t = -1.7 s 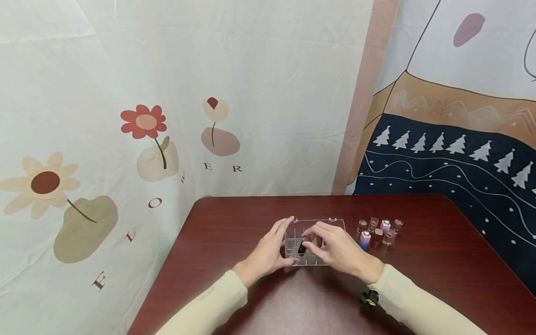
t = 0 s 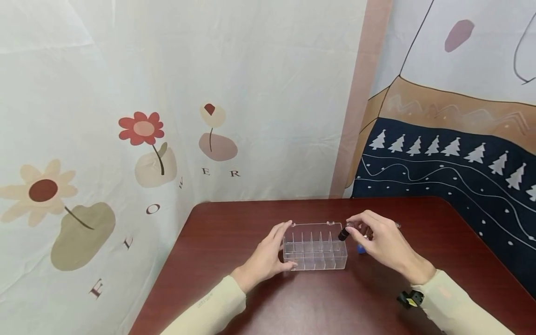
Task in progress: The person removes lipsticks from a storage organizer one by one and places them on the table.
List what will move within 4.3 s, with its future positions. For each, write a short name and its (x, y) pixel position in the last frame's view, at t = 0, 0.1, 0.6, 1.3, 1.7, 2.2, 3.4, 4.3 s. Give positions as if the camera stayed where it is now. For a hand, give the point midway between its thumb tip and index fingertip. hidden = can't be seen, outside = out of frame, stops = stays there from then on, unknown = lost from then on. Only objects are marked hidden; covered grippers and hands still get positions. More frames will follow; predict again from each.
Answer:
black lipstick tube: (344, 234) (349, 232) (375, 223) (400, 225) (402, 231) (401, 239) (398, 243) (400, 237)
right hand: (342, 229) (347, 227) (373, 219) (399, 219) (400, 225) (396, 234) (393, 235) (383, 228)

